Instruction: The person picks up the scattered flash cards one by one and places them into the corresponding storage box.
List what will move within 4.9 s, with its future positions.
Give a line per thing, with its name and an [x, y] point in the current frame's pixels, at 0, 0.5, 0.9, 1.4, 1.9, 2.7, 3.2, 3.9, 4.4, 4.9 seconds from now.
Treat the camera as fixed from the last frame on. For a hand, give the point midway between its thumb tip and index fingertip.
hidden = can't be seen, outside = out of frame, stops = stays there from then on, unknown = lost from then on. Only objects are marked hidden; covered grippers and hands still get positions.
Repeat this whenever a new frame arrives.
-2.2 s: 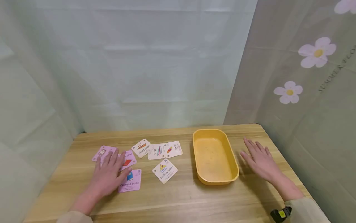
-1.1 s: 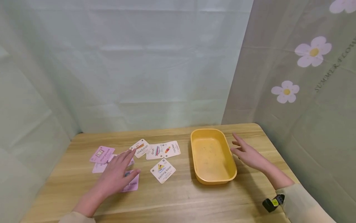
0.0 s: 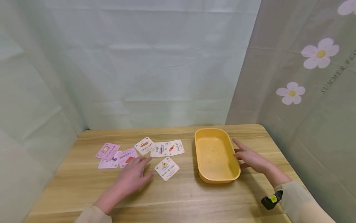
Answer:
left hand: [147, 166] [150, 166] [154, 167] [158, 169] [158, 170] [157, 171] [156, 171] [156, 169] [154, 164] [153, 163]

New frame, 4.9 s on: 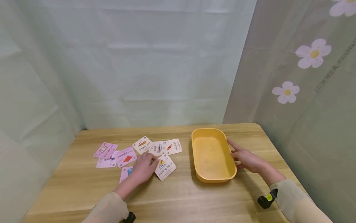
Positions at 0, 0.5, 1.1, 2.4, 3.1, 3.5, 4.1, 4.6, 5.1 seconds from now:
white sailing boat flash card: [164, 167] [165, 162] [174, 152] [193, 144] [205, 144] [210, 151] [215, 161] [214, 164] [214, 167]
left hand: [151, 162] [152, 156] [160, 148] [180, 140] [193, 139] [200, 145] [207, 153] stops

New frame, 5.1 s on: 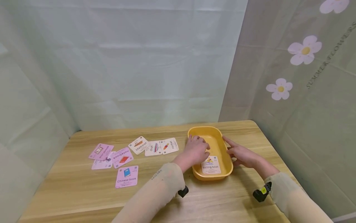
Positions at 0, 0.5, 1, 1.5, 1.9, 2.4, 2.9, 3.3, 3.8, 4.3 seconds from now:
left hand: [204, 152] [206, 143] [204, 140] [193, 134] [179, 129] [168, 128] [159, 131] [158, 135] [157, 141] [158, 144]

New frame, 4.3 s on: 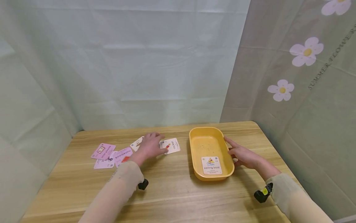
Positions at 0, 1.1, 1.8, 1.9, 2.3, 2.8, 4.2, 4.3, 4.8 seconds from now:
white rocket flash card: [170, 146] hidden [170, 145] [170, 145] [170, 145] [170, 146] [169, 143] [169, 143] [167, 139]

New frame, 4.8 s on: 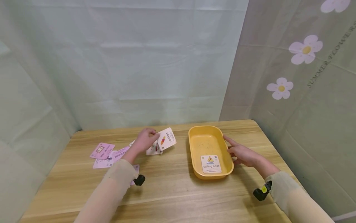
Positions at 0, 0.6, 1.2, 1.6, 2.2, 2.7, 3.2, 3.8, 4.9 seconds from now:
white rocket flash card: [166, 139] [169, 134] [177, 133] [183, 132] [196, 136] [202, 138] [206, 141] [209, 150] [210, 153]
left hand: [152, 135] [154, 131] [162, 130] [169, 130] [183, 131] [190, 134] [195, 137] [199, 145] [200, 148]

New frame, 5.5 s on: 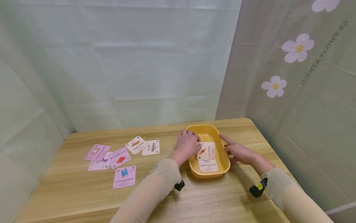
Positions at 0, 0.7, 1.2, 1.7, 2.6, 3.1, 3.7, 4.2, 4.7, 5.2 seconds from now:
left hand: [194, 144] [199, 138] [201, 137] [193, 137] [176, 145] [160, 148] [133, 155] [120, 168] [122, 173] [127, 175]

